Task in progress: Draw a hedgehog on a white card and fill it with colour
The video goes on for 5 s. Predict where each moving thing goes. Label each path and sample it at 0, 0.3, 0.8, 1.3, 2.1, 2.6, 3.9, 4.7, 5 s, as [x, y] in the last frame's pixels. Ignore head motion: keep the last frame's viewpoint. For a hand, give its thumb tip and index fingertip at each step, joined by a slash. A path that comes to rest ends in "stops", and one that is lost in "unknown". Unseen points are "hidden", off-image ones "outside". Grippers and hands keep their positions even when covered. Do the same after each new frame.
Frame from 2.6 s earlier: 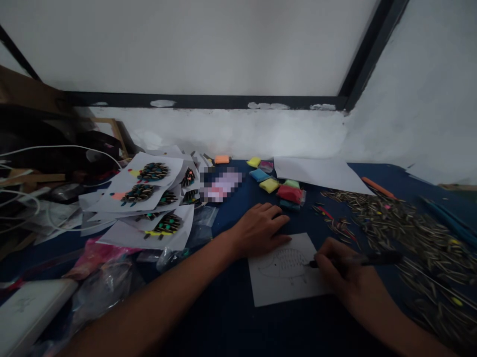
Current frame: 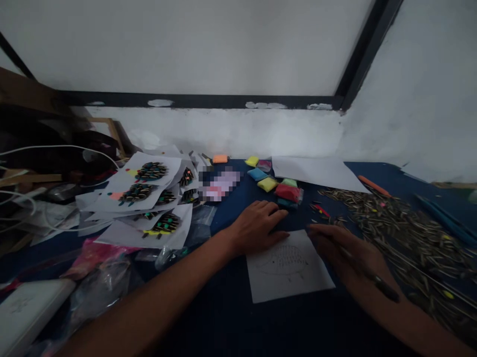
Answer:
black pen: hidden [332, 261] [330, 240] [363, 246] [337, 258] [331, 257] stops
white card with hedgehog sketch: [285, 266] [285, 267] [284, 257] [288, 254] stops
left hand: [290, 235]/[289, 214] [291, 230]/[290, 213] [284, 213]/[284, 204] [278, 225]/[278, 220] [283, 227]/[277, 225] [282, 227]/[279, 223] [283, 227]/[283, 219] stops

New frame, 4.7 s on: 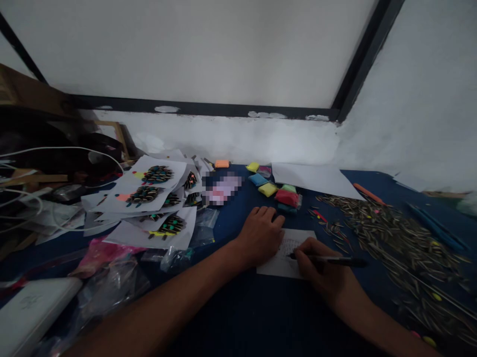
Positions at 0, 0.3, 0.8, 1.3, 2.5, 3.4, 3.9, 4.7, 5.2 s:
black pen: [328, 260] [328, 260] [329, 260] [334, 258] [332, 259] [335, 258] [335, 258] [340, 257] [339, 258]
right hand: [295, 251]/[298, 263] [296, 252]/[299, 263] [295, 253]/[299, 265] [300, 251]/[305, 264] [297, 252]/[304, 264] [299, 251]/[304, 263] [299, 252]/[305, 264] [303, 250]/[308, 263] [303, 250]/[310, 264]

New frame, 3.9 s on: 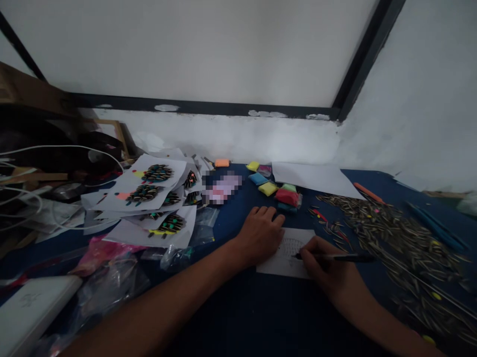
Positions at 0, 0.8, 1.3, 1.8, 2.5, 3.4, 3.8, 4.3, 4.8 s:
black pen: [335, 257] [340, 256] [339, 257] [337, 257] [339, 257] [340, 256] [342, 255] [342, 255] [347, 254]
right hand: [299, 251]/[305, 262] [303, 249]/[308, 262] [303, 249]/[310, 263] [303, 249]/[309, 262] [303, 250]/[309, 263] [304, 247]/[311, 262] [304, 248]/[312, 263] [305, 250]/[312, 264] [310, 247]/[317, 263]

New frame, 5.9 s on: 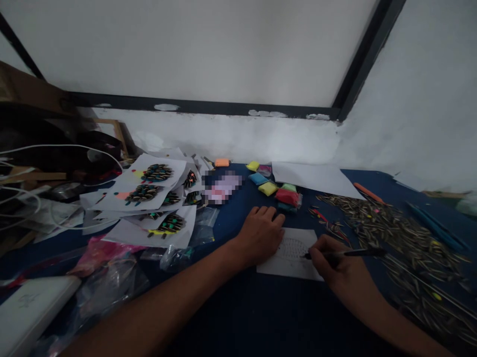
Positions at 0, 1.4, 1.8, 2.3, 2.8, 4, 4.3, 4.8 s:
black pen: [346, 254] [347, 252] [347, 252] [347, 252] [350, 250] [348, 249] [354, 246] [352, 247]
right hand: [307, 248]/[316, 263] [311, 245]/[319, 260] [311, 246]/[318, 261] [311, 247]/[319, 263] [314, 243]/[322, 262] [313, 246]/[321, 262] [319, 241]/[325, 258] [318, 242]/[323, 259]

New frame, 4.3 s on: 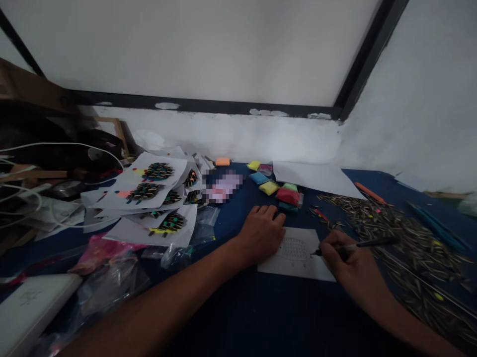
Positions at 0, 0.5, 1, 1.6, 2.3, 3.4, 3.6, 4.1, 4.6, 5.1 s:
black pen: [356, 246] [354, 246] [360, 255] [334, 259] [330, 259] [336, 259] [335, 259] [334, 258] [340, 258] [340, 258]
left hand: [285, 229]/[284, 220] [284, 229]/[283, 221] [278, 229]/[281, 229] stops
right hand: [320, 241]/[326, 258] [320, 241]/[325, 258] [316, 243]/[323, 262] [299, 250]/[304, 263] [297, 250]/[300, 262] [300, 250]/[306, 265] [299, 250]/[303, 264] [299, 250]/[304, 264] stops

